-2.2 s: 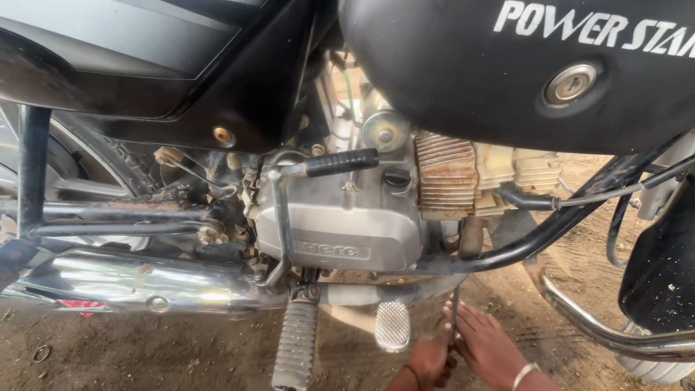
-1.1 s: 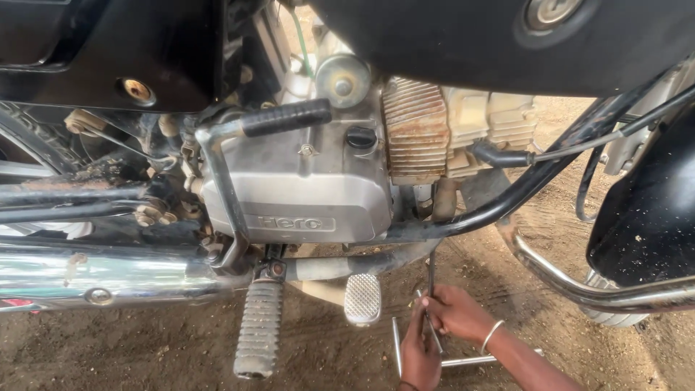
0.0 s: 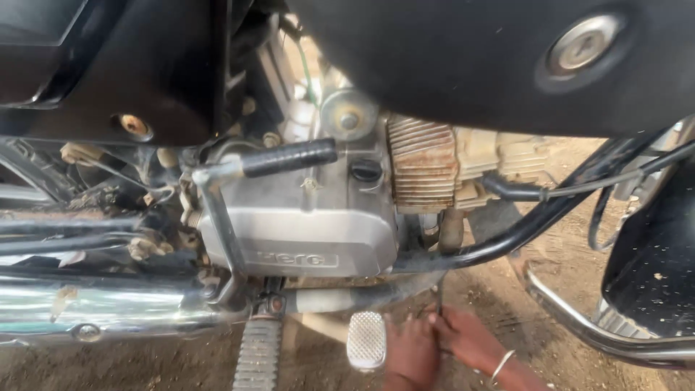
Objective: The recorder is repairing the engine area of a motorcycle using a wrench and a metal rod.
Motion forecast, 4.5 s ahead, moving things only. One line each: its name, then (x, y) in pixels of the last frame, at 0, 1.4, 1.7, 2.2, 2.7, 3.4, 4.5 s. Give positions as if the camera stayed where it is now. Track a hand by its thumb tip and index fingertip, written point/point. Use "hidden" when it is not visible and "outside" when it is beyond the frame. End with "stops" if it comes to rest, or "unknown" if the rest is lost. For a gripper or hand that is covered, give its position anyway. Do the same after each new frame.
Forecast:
long T-handle socket wrench: (440, 289) (437, 295) (431, 298) (428, 302) (433, 299) (431, 312) (428, 297)
left hand: (436, 345)/(420, 310) (418, 345)/(413, 329) (411, 338)/(406, 328) (404, 332)/(397, 328) unknown
right hand: (428, 313)/(425, 311) (412, 321)/(423, 337) (418, 337)/(428, 342) (412, 335)/(421, 346) (418, 340)/(419, 350) (417, 344)/(418, 345) (421, 351)/(438, 354)

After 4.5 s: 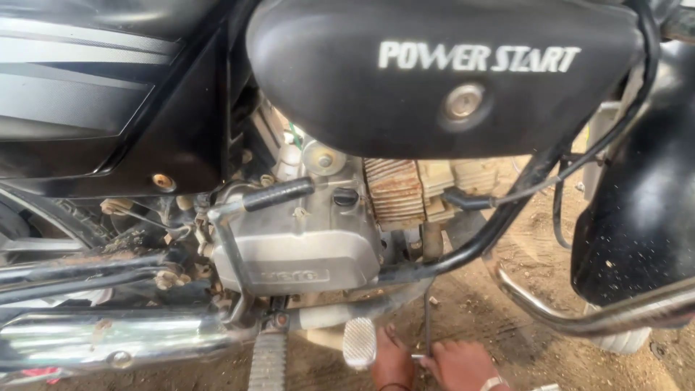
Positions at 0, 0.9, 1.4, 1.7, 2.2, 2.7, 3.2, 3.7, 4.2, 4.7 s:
left hand: (394, 325)/(395, 336) (416, 327)/(425, 347) unknown
right hand: (424, 358)/(442, 361) (423, 367)/(424, 338) (420, 370)/(409, 353) (435, 380)/(445, 370) (431, 381)/(430, 340) (437, 351)/(430, 334) (430, 369)/(425, 345) (430, 365)/(417, 339) (437, 380)/(448, 378) (442, 380)/(438, 352)

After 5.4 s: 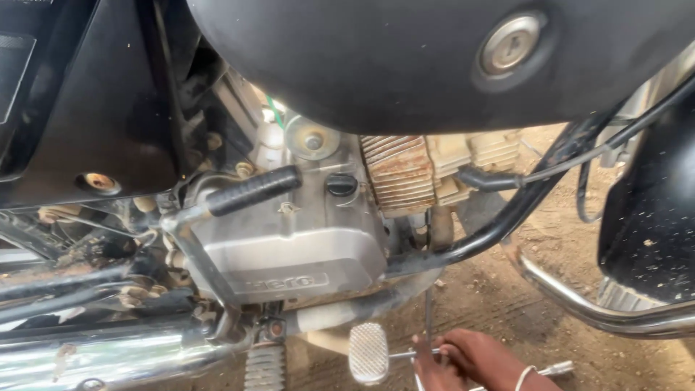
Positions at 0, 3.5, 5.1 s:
left hand: (416, 336)/(437, 342) (414, 320)/(430, 334) (417, 337)/(429, 344)
right hand: (443, 348)/(443, 348) (433, 365)/(431, 331) unknown

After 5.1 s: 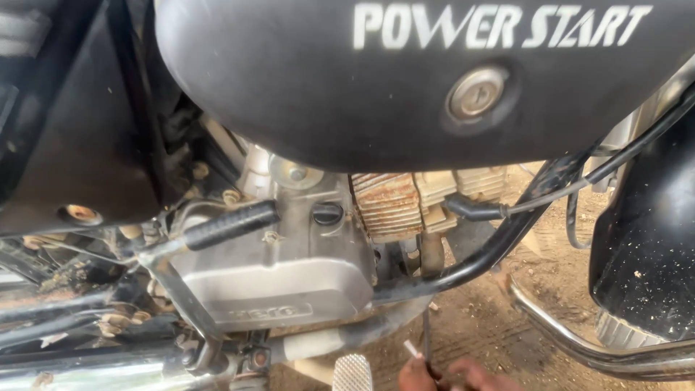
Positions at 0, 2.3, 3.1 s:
long T-handle socket wrench: (426, 324) (430, 314) (443, 302)
left hand: (418, 355)/(430, 362) (422, 347)/(439, 378) (450, 345)/(420, 305)

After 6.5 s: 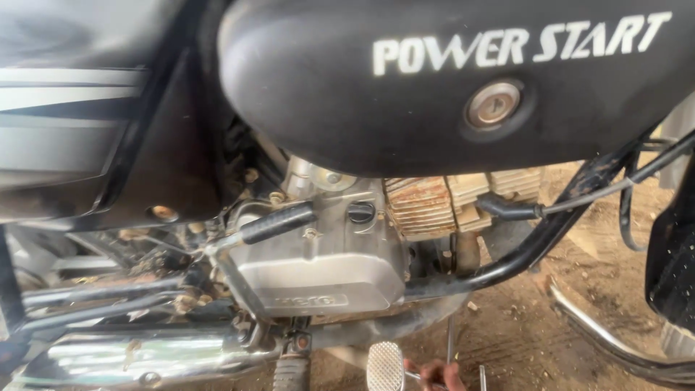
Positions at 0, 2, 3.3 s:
left hand: (440, 374)/(424, 359) (451, 390)/(441, 369) (452, 388)/(452, 375)
right hand: (454, 369)/(429, 380) outside/(434, 378) (445, 371)/(440, 376)

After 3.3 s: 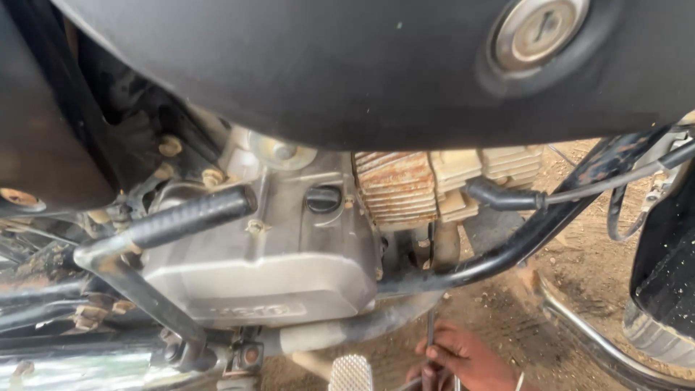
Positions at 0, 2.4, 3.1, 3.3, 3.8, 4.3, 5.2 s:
long T-handle socket wrench: (431, 320) (428, 301) (434, 307) (432, 306) (434, 303) (442, 300) (441, 313)
right hand: (428, 351)/(422, 356) (420, 328)/(440, 338) (425, 338)/(435, 350) (425, 338)/(432, 347) (421, 335)/(436, 346) (430, 323)/(438, 333) (435, 360)/(444, 365)

